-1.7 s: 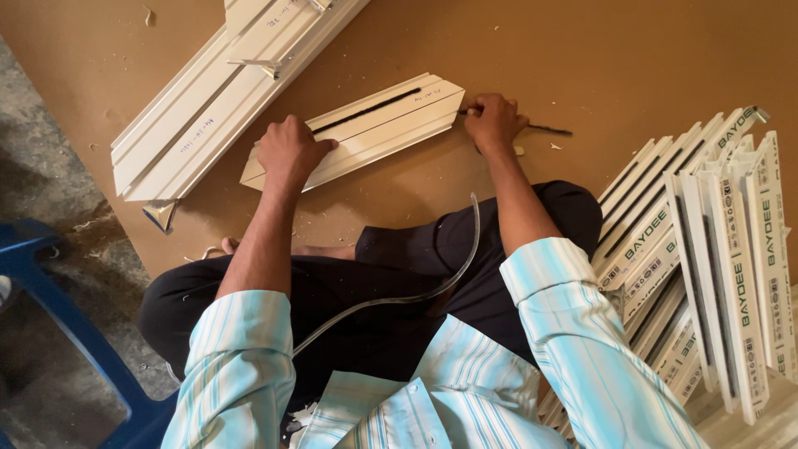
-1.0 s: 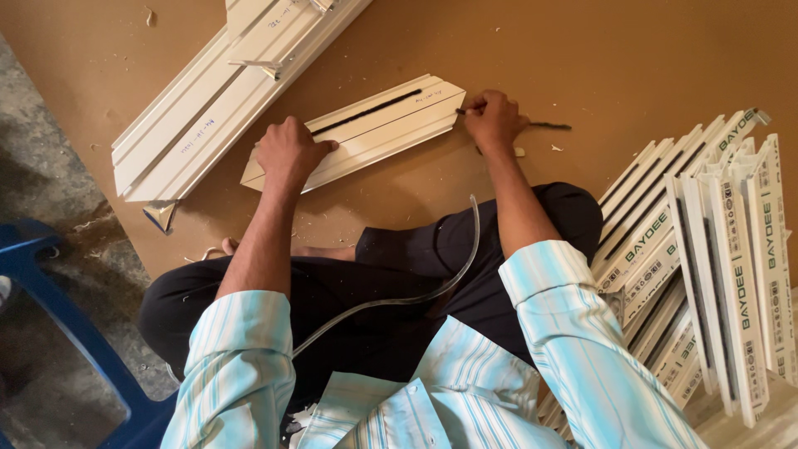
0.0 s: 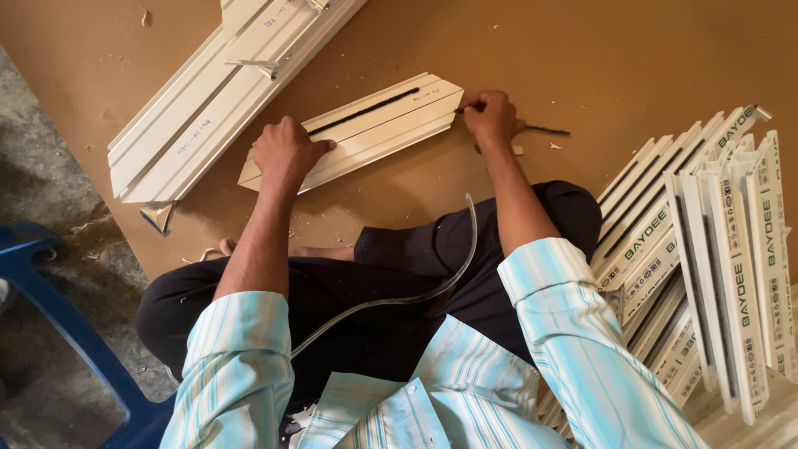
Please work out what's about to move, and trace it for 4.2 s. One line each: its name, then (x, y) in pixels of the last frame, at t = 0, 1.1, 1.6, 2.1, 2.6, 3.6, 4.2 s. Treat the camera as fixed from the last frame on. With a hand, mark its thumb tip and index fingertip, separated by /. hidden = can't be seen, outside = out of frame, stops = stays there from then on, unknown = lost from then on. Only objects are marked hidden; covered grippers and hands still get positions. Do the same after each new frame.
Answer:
short black seal strip: (521, 126) (514, 129) (512, 123) (507, 116) (505, 96) (430, 116) (401, 128)
right hand: (469, 111)/(468, 109) (463, 110)/(466, 101) (460, 101)/(471, 94) (449, 101)/(464, 86) (443, 109)/(480, 59) (420, 149)/(428, 104) (371, 183)/(342, 145)

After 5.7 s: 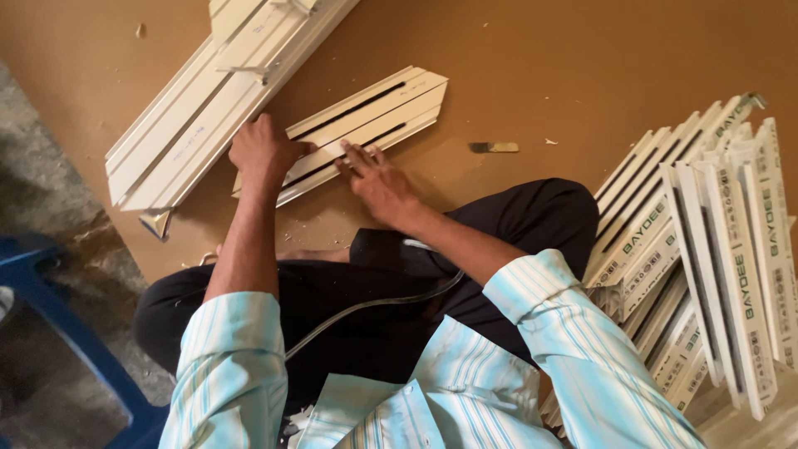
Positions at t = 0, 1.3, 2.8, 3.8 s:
short white mitred PVC profile: (343, 133) (342, 134) (357, 151) (563, 13)
short black seal strip: (345, 157) (348, 155) (344, 174) hidden
left hand: (318, 151)/(274, 135) (317, 156)/(272, 139) (307, 121)/(274, 122) (237, 77)/(227, 116)
right hand: (374, 185)/(337, 156) (385, 179)/(356, 151) (406, 180)/(385, 110) (538, 16)/(610, 31)

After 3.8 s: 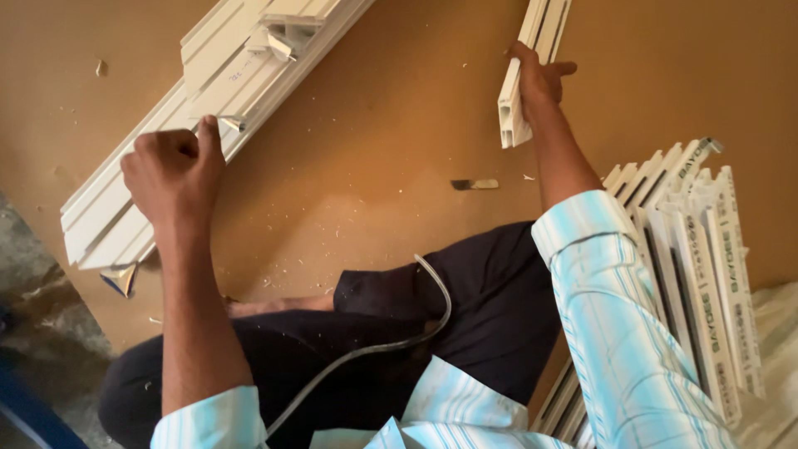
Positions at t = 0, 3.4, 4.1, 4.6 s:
short white mitred PVC profile: (534, 50) (485, 61) stops
long white mitred PVC profile: (309, 10) (429, 0) (359, 171) (362, 185)
left hand: (209, 119)/(198, 158) (172, 106)/(179, 161) (126, 103)/(155, 142) (163, 106)/(174, 153)
right hand: (511, 53)/(577, 68) (452, 49)/outside (368, 198)/(334, 141) (361, 226)/(320, 174)

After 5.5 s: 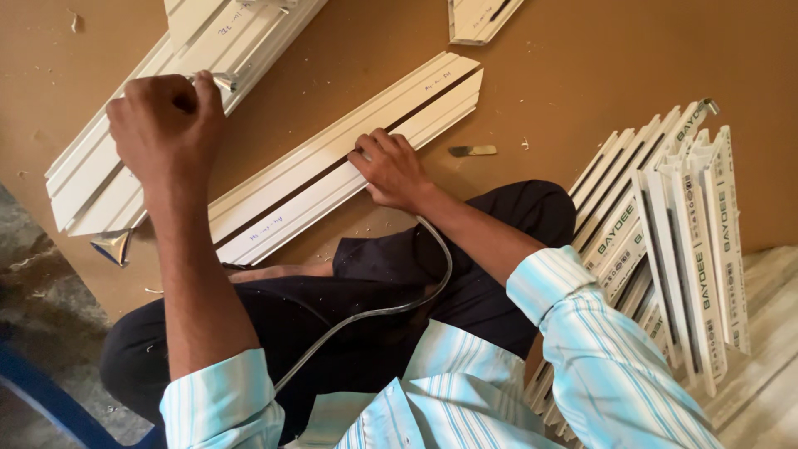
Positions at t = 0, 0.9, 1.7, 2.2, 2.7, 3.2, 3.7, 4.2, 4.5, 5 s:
long grey-black seal strip: (401, 308) (401, 308) (427, 291) (407, 290) (368, 280) (282, 176) (282, 158) (292, 157) (286, 157) (282, 157)
left hand: (200, 82)/(199, 109) (367, 190)/(346, 193) (436, 217)/(435, 220) (404, 192)/(403, 191) (391, 197)/(384, 191) (264, 182)/(257, 184) (225, 194)/(222, 192) (216, 198)/(198, 201) (220, 195)/(201, 202) (209, 198)/(195, 200)
right hand: (371, 180)/(355, 159) (417, 180)/(424, 177) (443, 172)/(448, 156) (403, 185)/(403, 175) (402, 170)/(401, 166) (415, 83)/(419, 81) (425, 59)/(426, 58) (415, 63)/(420, 60) (420, 61)/(421, 60) (423, 61)/(425, 61)

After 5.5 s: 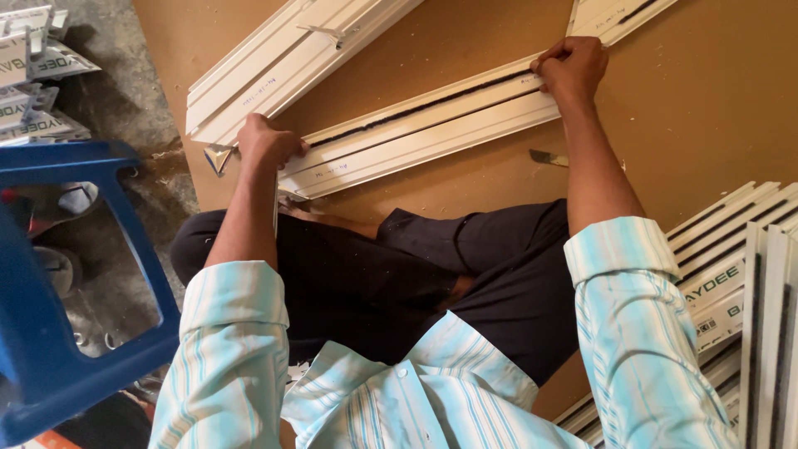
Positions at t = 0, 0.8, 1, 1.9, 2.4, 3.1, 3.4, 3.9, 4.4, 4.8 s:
long grey-black seal strip: (372, 125) (380, 123) (380, 123) (457, 124) (456, 129) (457, 125) (463, 119) (473, 132) (475, 143) (473, 146)
small flat knife blade: (549, 158) (549, 158) (549, 158) (549, 158) (550, 154) (556, 145) (483, 173) (433, 195) (451, 195) (442, 203)
left hand: (304, 149)/(285, 149) (299, 144)/(280, 127) (301, 141)/(281, 124) (417, 168)/(412, 167) (419, 168)/(415, 171) (418, 163)/(414, 165) (434, 156)/(426, 161) (436, 167)/(435, 168) (442, 184)/(441, 176) (442, 185)/(440, 177)
right hand: (539, 59)/(541, 59) (533, 57)/(542, 61) (534, 57)/(542, 59) (553, 143)/(562, 128) (566, 172)/(580, 145) (563, 164)/(572, 147) (490, 187)/(486, 175) (446, 194)/(443, 189) (454, 181)/(459, 198) (460, 183)/(448, 194)

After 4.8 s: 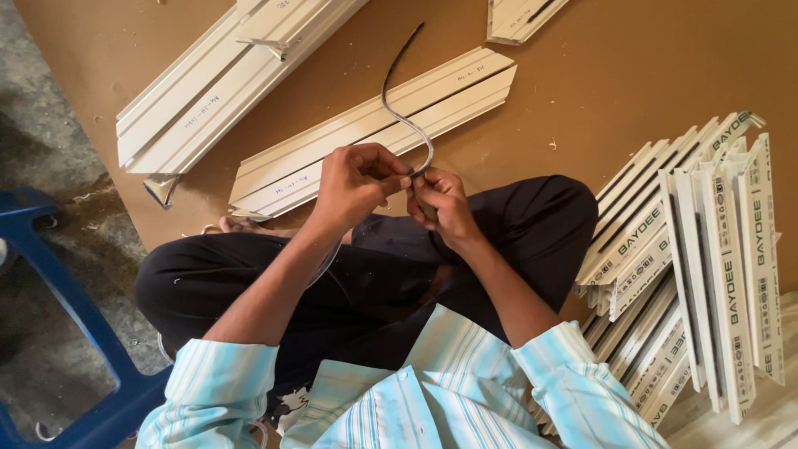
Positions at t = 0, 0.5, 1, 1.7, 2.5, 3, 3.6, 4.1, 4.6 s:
long grey-black seal strip: (426, 140) (436, 133) (436, 140) (438, 144) (441, 155) (445, 158) (443, 158) (440, 159) (425, 175)
small flat knife blade: (418, 190) (419, 190) (420, 198) (413, 189) (419, 204) (416, 201) (418, 201) (416, 202) (399, 219)
left hand: (405, 180)/(402, 172) (409, 182)/(398, 169) (408, 185)/(401, 173) (405, 191)/(407, 174) (407, 203)/(415, 187) (409, 202)/(414, 185) (409, 203)/(418, 183) (411, 205)/(421, 177) (397, 231)/(433, 207)
right hand: (419, 177)/(410, 190) (425, 178)/(420, 201) (427, 185)/(410, 197) (421, 192)/(410, 202) (428, 223)/(428, 219) (424, 197)/(413, 209) (430, 183)/(425, 217) (430, 187)/(420, 218) (421, 220)/(419, 244)

